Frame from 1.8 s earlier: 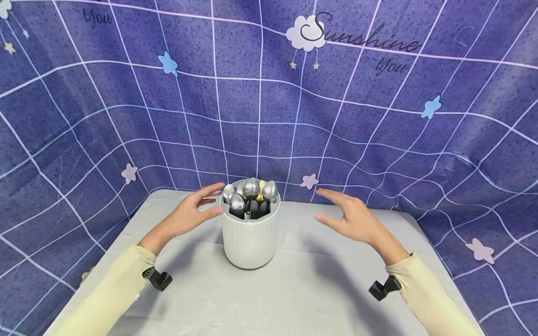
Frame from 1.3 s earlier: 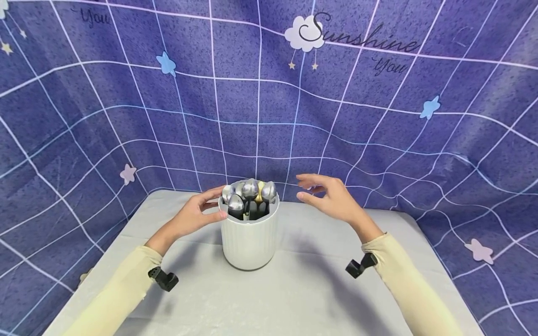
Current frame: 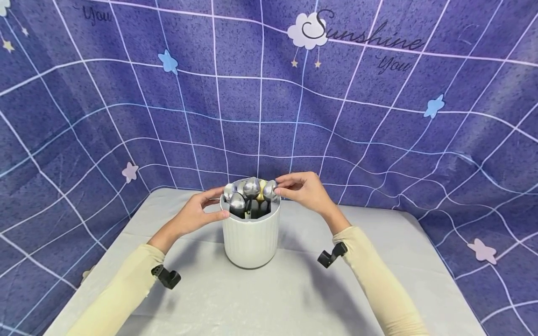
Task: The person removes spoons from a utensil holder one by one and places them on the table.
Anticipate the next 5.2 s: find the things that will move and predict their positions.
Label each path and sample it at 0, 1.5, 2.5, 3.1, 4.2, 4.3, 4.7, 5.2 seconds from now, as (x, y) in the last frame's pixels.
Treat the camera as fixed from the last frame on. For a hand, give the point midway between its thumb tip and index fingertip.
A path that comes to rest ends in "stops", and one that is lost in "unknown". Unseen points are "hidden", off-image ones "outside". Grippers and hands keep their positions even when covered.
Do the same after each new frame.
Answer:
silver metal spoon: (270, 191) (268, 191) (269, 182) (267, 175) (298, 166) (300, 169) (302, 185) (300, 202)
right hand: (270, 187) (267, 190) (268, 176) (265, 158) (301, 147) (303, 149) (304, 163) (302, 179)

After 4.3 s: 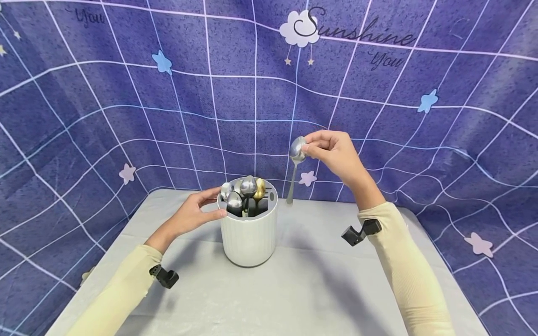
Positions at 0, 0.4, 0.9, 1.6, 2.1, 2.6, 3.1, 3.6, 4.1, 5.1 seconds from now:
silver metal spoon: (295, 167) (297, 183) (296, 200) (294, 224) (291, 235) (290, 242) (289, 243) (287, 246) (287, 248) (287, 254)
right hand: (297, 147) (299, 161) (298, 177) (294, 200) (289, 211) (289, 216) (288, 219) (285, 222) (285, 224) (286, 232)

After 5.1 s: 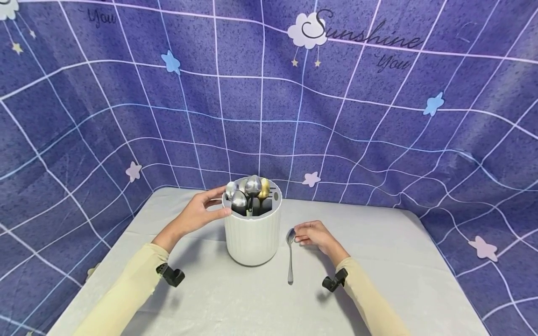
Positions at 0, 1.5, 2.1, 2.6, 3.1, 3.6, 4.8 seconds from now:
right hand: (289, 232) (292, 205) (281, 188) (270, 180) (260, 178) (256, 179) (253, 187)

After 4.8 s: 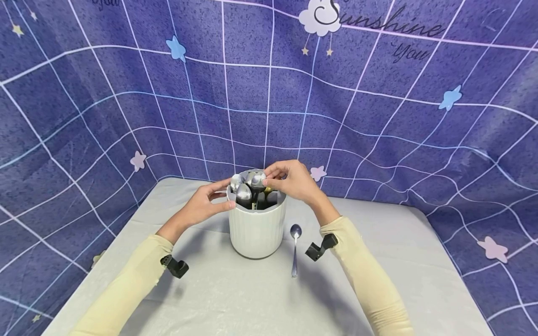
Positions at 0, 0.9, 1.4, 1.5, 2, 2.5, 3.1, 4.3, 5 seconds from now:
white-handled spoon: (257, 182) (257, 181) (256, 182) (257, 181) (257, 179) (258, 175) (260, 170) (283, 162) (306, 176)
right hand: (258, 180) (257, 175) (257, 170) (257, 169) (259, 162) (261, 157) (262, 150) (288, 135) (310, 148)

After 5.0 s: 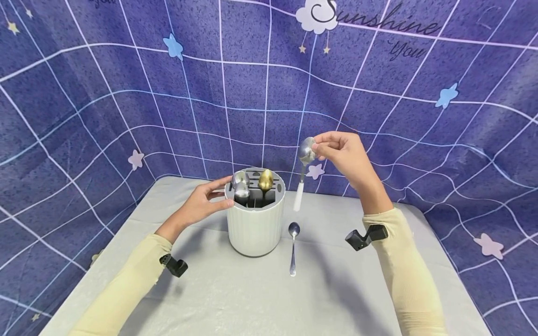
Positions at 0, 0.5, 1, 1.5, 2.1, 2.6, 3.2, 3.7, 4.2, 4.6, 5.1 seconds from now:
white-handled spoon: (303, 174) (305, 197) (308, 217) (310, 232) (309, 242) (308, 244) (307, 247) stops
right hand: (307, 146) (307, 170) (309, 190) (310, 204) (308, 214) (306, 218) (305, 223) (303, 225) (308, 224) (312, 222) (310, 205)

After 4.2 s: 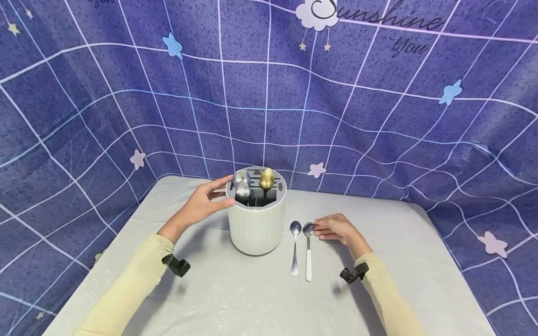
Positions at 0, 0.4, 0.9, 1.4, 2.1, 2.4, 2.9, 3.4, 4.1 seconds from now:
right hand: (309, 223) (314, 221) (311, 204) (295, 181) (274, 168) (268, 171) (264, 174) (262, 176) (262, 178)

